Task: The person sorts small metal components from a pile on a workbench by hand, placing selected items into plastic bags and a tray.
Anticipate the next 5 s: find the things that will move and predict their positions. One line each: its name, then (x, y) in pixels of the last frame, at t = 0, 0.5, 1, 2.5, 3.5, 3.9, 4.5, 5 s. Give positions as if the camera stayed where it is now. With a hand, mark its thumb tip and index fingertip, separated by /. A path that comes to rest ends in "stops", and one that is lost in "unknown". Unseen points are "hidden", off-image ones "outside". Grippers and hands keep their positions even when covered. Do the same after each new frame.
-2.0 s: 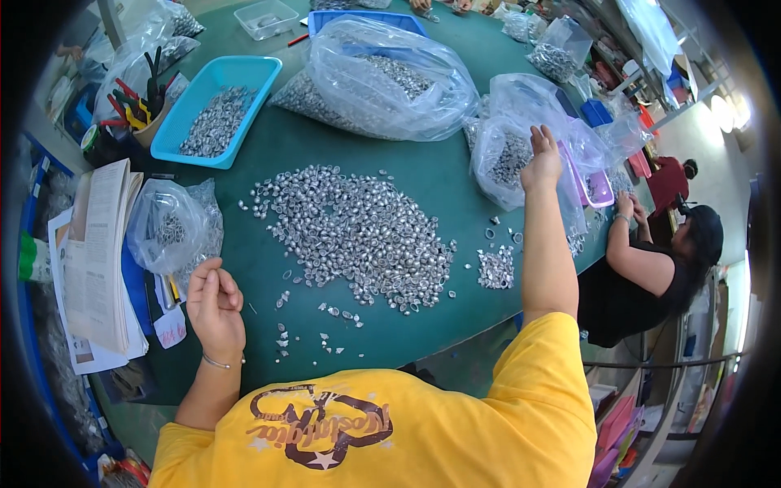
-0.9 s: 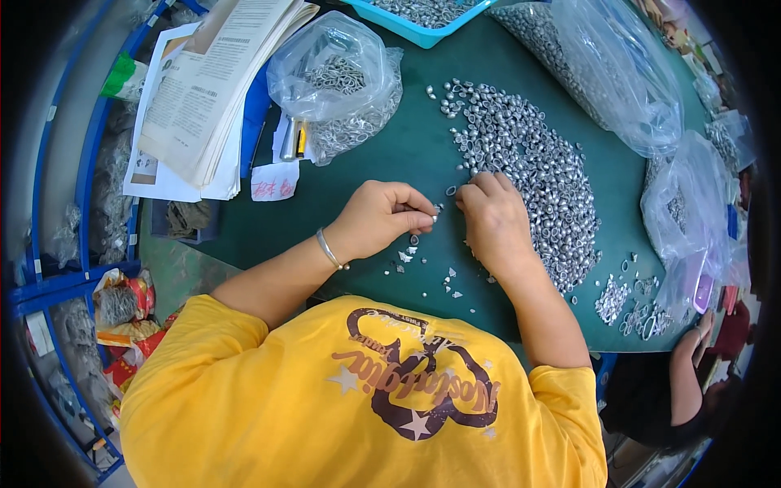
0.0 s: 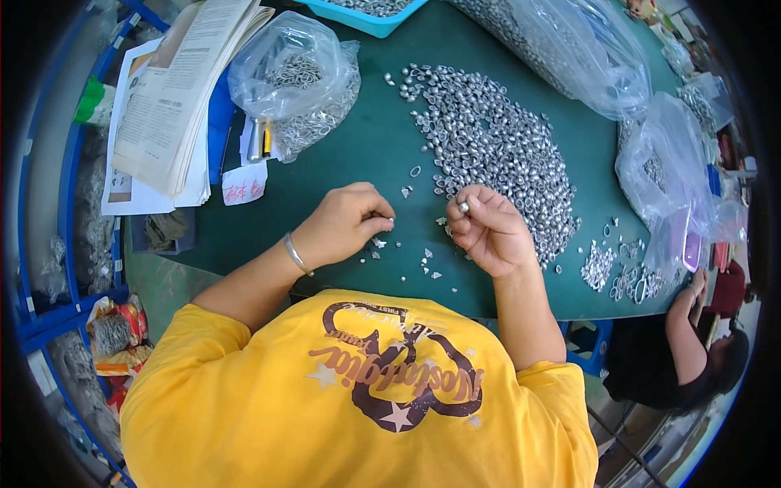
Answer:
left hand: (387, 222)/(387, 217) (424, 214)/(425, 204) (438, 186)/(440, 179) (423, 162)/(431, 163) (428, 176)/(432, 175) (396, 147)/(401, 145) (437, 147)/(441, 140) (427, 147)/(424, 139)
right hand: (476, 197)/(463, 200) (462, 240)/(463, 234) (470, 207)/(467, 199) (471, 163)/(476, 170) (472, 182)/(464, 172) (458, 152)/(455, 154) (464, 166)/(464, 156) (470, 161)/(466, 160)

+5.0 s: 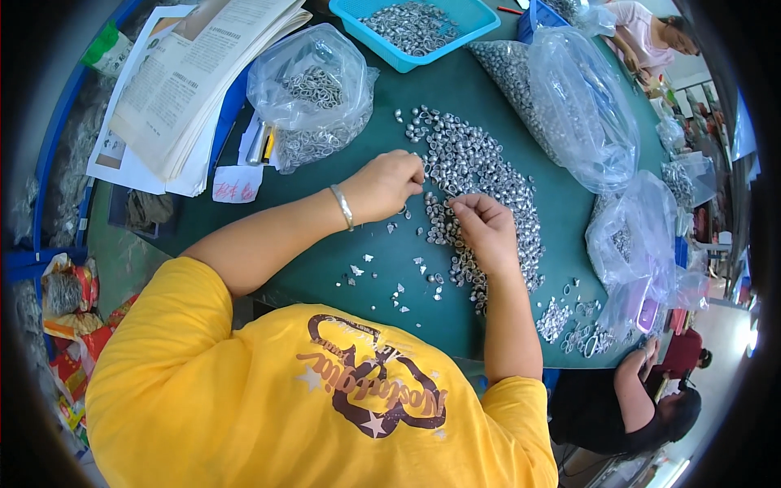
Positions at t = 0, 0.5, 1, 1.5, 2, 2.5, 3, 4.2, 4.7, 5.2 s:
handful of silver metal caps: hidden (395, 194) (393, 207) (380, 197) (368, 187) (384, 177) (398, 167) hidden hidden (375, 171)
small bunch of silver metal parts: hidden hidden (474, 244) (499, 269) hidden hidden hidden hidden (482, 198) (481, 183)
left hand: (419, 187)/(418, 179) (412, 208)/(419, 198) (413, 218)/(419, 214) (383, 181)/(393, 179) (383, 166)/(390, 172) (431, 167)/(431, 161) (422, 179)/(423, 177) (421, 151)/(421, 143) (415, 158)/(421, 154) (387, 143)/(398, 146)
right hand: (455, 208)/(451, 205) (436, 206)/(435, 194) (472, 214)/(452, 207) (502, 246)/(495, 252) (427, 289)/(435, 280) (456, 242)/(450, 243) (442, 187)/(443, 185) (458, 172)/(452, 175) (483, 166)/(476, 173) (427, 138)/(433, 136)

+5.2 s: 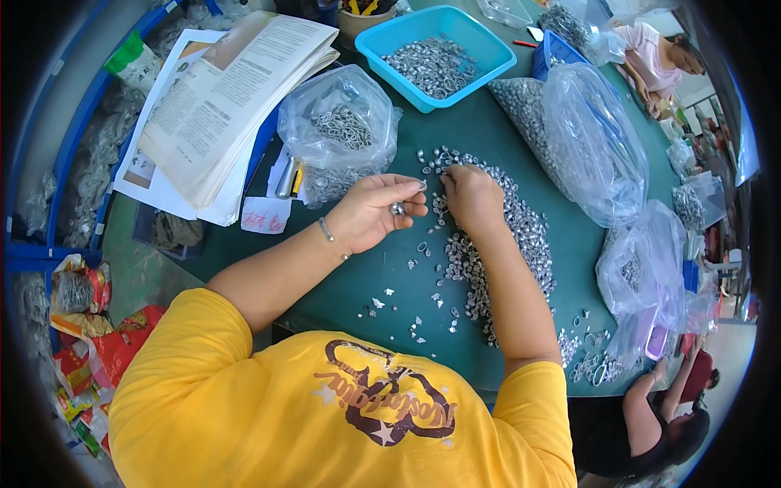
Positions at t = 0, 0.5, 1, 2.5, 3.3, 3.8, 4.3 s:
small bunch of silver metal parts: (497, 223) (496, 209) hidden hidden hidden (482, 227) (475, 234)
left hand: (410, 184)/(420, 187) (405, 181)/(415, 177) (421, 174)/(419, 169) (420, 164)/(417, 158) (423, 183)/(418, 176) (423, 219)/(433, 213) (418, 218)/(430, 218)
right hand: (447, 177)/(452, 175) (496, 188)/(488, 185) (438, 166)/(434, 163) (448, 178)/(456, 179) (478, 222)/(479, 205) (455, 224)/(458, 209) (443, 234)/(447, 218)

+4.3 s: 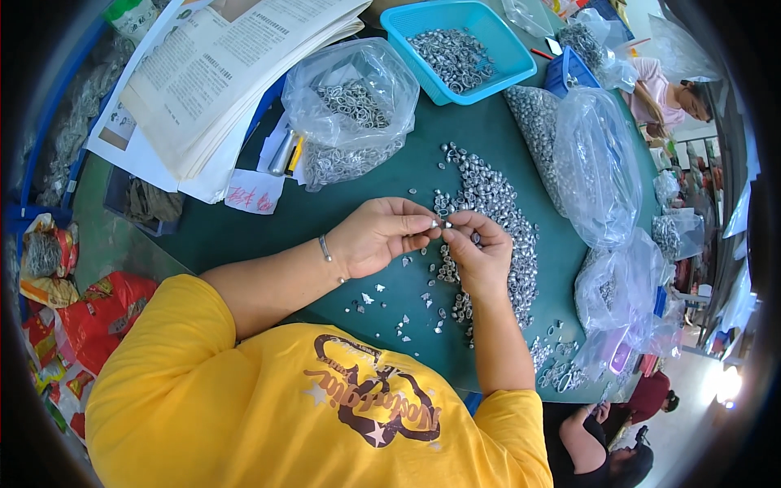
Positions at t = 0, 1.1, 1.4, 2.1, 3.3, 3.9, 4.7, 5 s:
handful of silver metal caps: hidden hidden (407, 240) (400, 230) (388, 227) (373, 213) (369, 202) (367, 198)
small bunch of silver metal parts: (476, 239) (472, 249) (483, 244) (489, 172) hidden hidden hidden hidden
left hand: (422, 216)/(433, 217) (426, 240)/(436, 233) (419, 224)/(430, 220) (412, 211)/(420, 212) (393, 195)/(399, 205) (385, 181)/(400, 177) unknown
right hand: (443, 234)/(449, 219) (433, 248)/(445, 239) (489, 220)/(477, 219) (485, 145)/(480, 142) (452, 169)/(459, 147) (386, 300)/(392, 251) (474, 206)/(475, 201) (463, 203)/(467, 199)

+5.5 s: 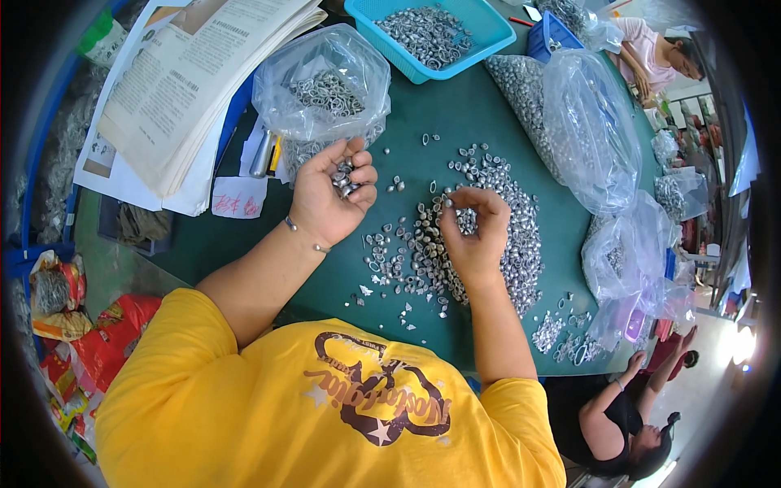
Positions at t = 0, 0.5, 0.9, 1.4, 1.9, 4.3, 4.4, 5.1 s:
single silver metal cap: (448, 203) (457, 216) (454, 220) (466, 119) hidden hidden hidden hidden
right hand: (447, 206)/(465, 193) (453, 221)/(488, 205) (453, 225)/(493, 204) (492, 135)/(482, 113) (437, 206)/(439, 199) (421, 231)/(418, 227) (403, 232)/(402, 225) (418, 207)/(416, 204)

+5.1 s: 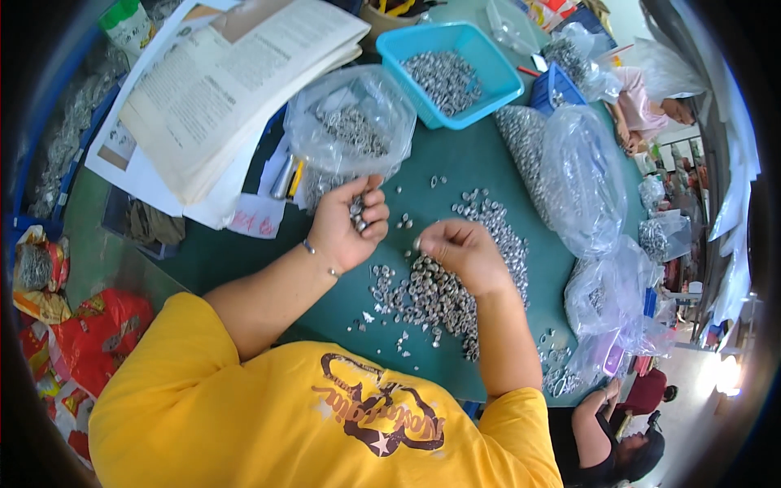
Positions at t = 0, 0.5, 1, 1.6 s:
handful of silver metal caps: (359, 212) (357, 212) (357, 213) (403, 260)
left hand: (365, 178)/(375, 180) (364, 178)/(375, 178) (364, 177)/(377, 178) (417, 234)/(423, 234)
right hand: (422, 244)/(420, 241) (432, 228)/(431, 222) (432, 233)/(420, 235) (424, 245)/(409, 235)

